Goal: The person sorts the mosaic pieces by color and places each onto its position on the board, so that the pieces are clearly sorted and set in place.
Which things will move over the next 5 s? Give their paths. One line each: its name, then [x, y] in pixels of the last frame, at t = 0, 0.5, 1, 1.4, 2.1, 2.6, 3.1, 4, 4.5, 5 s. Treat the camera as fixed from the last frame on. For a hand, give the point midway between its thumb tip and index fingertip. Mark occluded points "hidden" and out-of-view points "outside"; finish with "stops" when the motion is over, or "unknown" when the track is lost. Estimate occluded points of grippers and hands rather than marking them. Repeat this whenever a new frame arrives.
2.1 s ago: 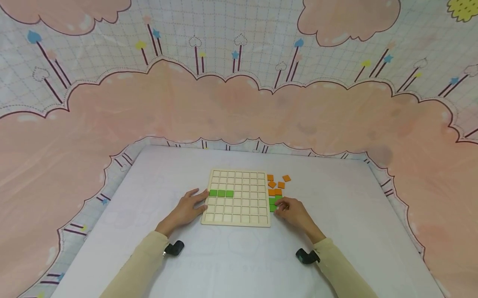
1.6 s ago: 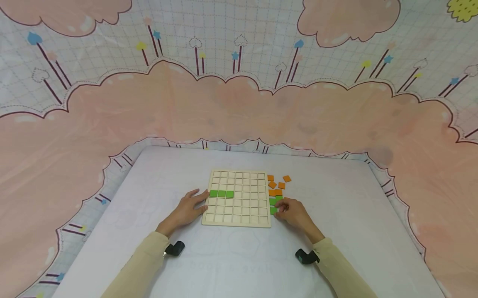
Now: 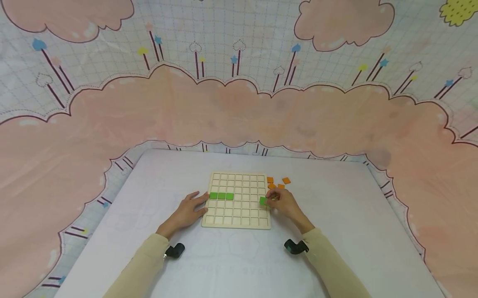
green square mosaic tile: [263, 201] [253, 196] [244, 192] [239, 193] stops
right hand: [261, 199] [250, 194] [241, 191] [236, 192] [234, 194] [235, 193] [236, 189] [255, 188] [267, 192] [274, 197]

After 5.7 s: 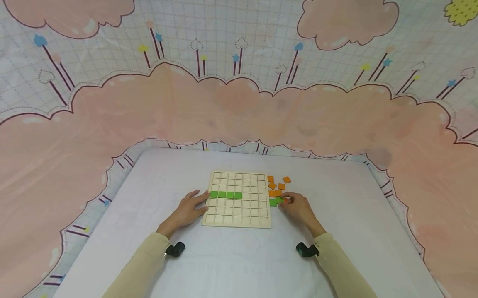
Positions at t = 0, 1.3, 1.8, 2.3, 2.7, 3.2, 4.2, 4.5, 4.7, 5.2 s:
green square mosaic tile: [279, 200] [280, 203] [281, 201] [277, 197] [271, 196] [263, 195] [247, 193] stops
right hand: [275, 200] [278, 204] [279, 200] [275, 196] [269, 195] [260, 195] [244, 192] stops

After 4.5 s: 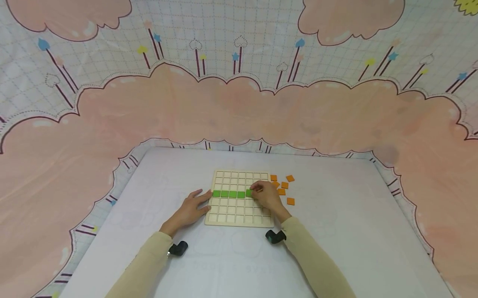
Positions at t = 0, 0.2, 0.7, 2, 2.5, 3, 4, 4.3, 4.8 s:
right hand: [246, 192] [245, 192] [245, 191] [266, 192] [274, 197] [275, 200] [273, 205] [275, 206] [276, 202]

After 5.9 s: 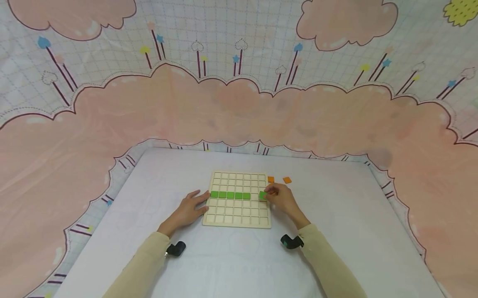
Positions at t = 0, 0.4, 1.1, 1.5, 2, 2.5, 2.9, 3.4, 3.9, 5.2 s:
right hand: [260, 194] [255, 194] [252, 194] [251, 194] [254, 191] [261, 190] [269, 189] [278, 189] [285, 194] [285, 202]

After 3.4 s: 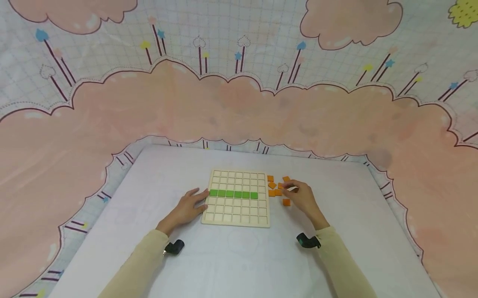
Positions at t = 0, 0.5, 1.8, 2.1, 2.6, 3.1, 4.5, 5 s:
orange square mosaic tile: [286, 202] [286, 202] [287, 201] [288, 201] [284, 196] [272, 193] [237, 194] [225, 196]
right hand: [277, 188] [284, 194] [284, 201] [285, 201] [282, 196] [269, 192] [234, 193] [223, 195]

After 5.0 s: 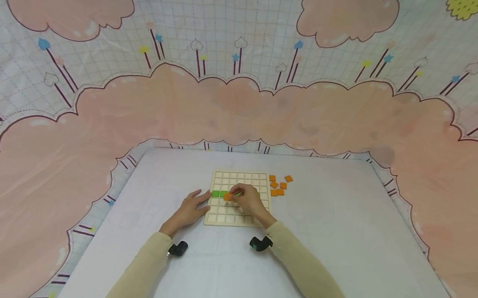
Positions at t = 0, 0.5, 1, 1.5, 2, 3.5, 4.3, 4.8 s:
orange square mosaic tile: [227, 197] [219, 199] [215, 200] stops
right hand: [225, 196] [217, 197] [213, 199] [211, 198] [212, 199] [215, 189] [240, 187] [255, 187]

